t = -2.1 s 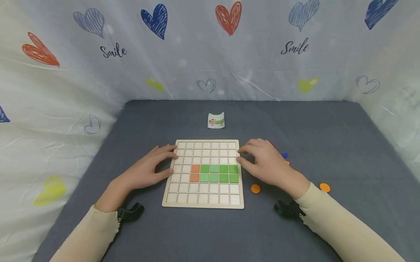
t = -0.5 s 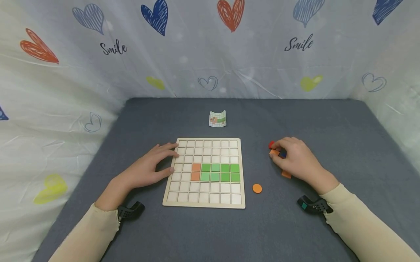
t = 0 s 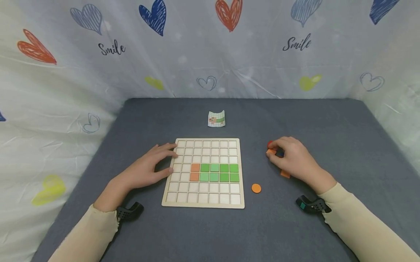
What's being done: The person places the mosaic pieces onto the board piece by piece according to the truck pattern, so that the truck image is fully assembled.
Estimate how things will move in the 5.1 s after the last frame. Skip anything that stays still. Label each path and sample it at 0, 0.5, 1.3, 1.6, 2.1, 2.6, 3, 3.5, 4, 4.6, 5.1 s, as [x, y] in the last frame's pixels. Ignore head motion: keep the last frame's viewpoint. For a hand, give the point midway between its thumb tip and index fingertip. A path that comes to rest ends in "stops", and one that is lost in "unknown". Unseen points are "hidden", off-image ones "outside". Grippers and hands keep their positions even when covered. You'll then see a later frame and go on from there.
orange square tile: [271, 152] [262, 153] [230, 160] [211, 164] [198, 162] [198, 155] [197, 154] [196, 158] stops
right hand: [267, 152] [257, 154] [226, 162] [208, 165] [193, 165] [193, 157] [192, 156] [191, 162] stops

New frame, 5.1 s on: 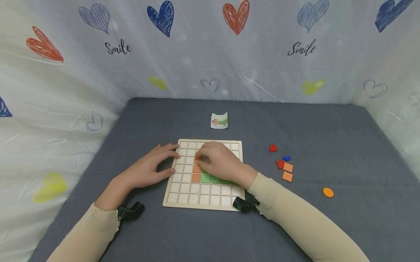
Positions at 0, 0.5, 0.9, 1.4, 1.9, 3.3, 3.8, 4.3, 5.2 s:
red quarter-circle tile: [274, 148] [274, 148] [274, 148] [274, 148] [274, 148] [271, 149] [262, 149] [246, 150] [214, 150]
right hand: [194, 163] [197, 160] [209, 158] [240, 152] [272, 146] [269, 150] [259, 151] [242, 153] [212, 153]

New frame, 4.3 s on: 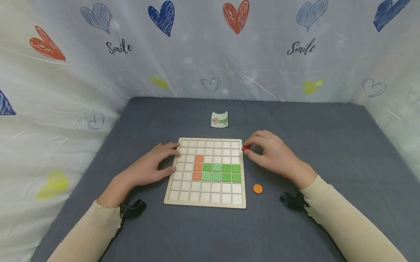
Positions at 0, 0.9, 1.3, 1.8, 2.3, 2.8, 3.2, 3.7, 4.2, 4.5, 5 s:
red quarter-circle tile: [246, 148] [215, 148] [202, 147] [189, 153] [189, 158] stops
right hand: [242, 151] [212, 152] [199, 151] [186, 156] [187, 160] [187, 161] [186, 161] [188, 163] [199, 161] [211, 159] [238, 157]

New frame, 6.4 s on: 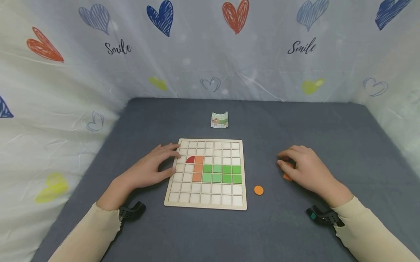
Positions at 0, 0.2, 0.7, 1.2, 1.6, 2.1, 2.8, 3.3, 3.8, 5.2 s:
red quarter-circle tile: hidden [281, 162] [279, 163] [278, 162] [277, 163] [276, 161] [268, 159] [243, 163] [213, 173] [179, 171]
right hand: [276, 161] [276, 164] [274, 166] [274, 163] [274, 162] [273, 164] [266, 162] [241, 165] [212, 175] [177, 172]

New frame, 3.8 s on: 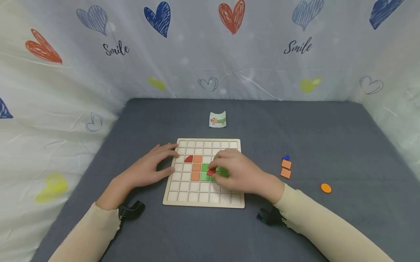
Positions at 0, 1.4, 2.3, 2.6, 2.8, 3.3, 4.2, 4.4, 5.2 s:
red quarter-circle tile: [211, 172] [178, 171] [178, 168] stops
right hand: [210, 174] [176, 171] [177, 170] [177, 169] [177, 169] [177, 170] [193, 151] [208, 142] [267, 142]

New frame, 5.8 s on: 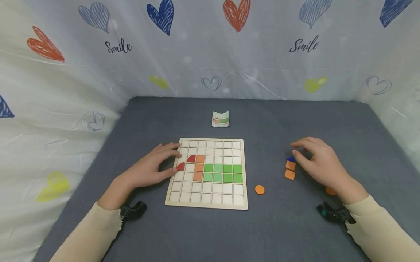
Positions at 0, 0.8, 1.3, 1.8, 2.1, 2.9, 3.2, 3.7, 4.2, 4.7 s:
small blue tile: [291, 159] [288, 157] [286, 157] [284, 159] [283, 158] [279, 157] [267, 157] [241, 152] [212, 156] [193, 160]
right hand: [290, 151] [284, 158] [282, 160] [280, 160] [282, 159] [277, 158] [265, 157] [241, 153] [211, 157] [193, 161]

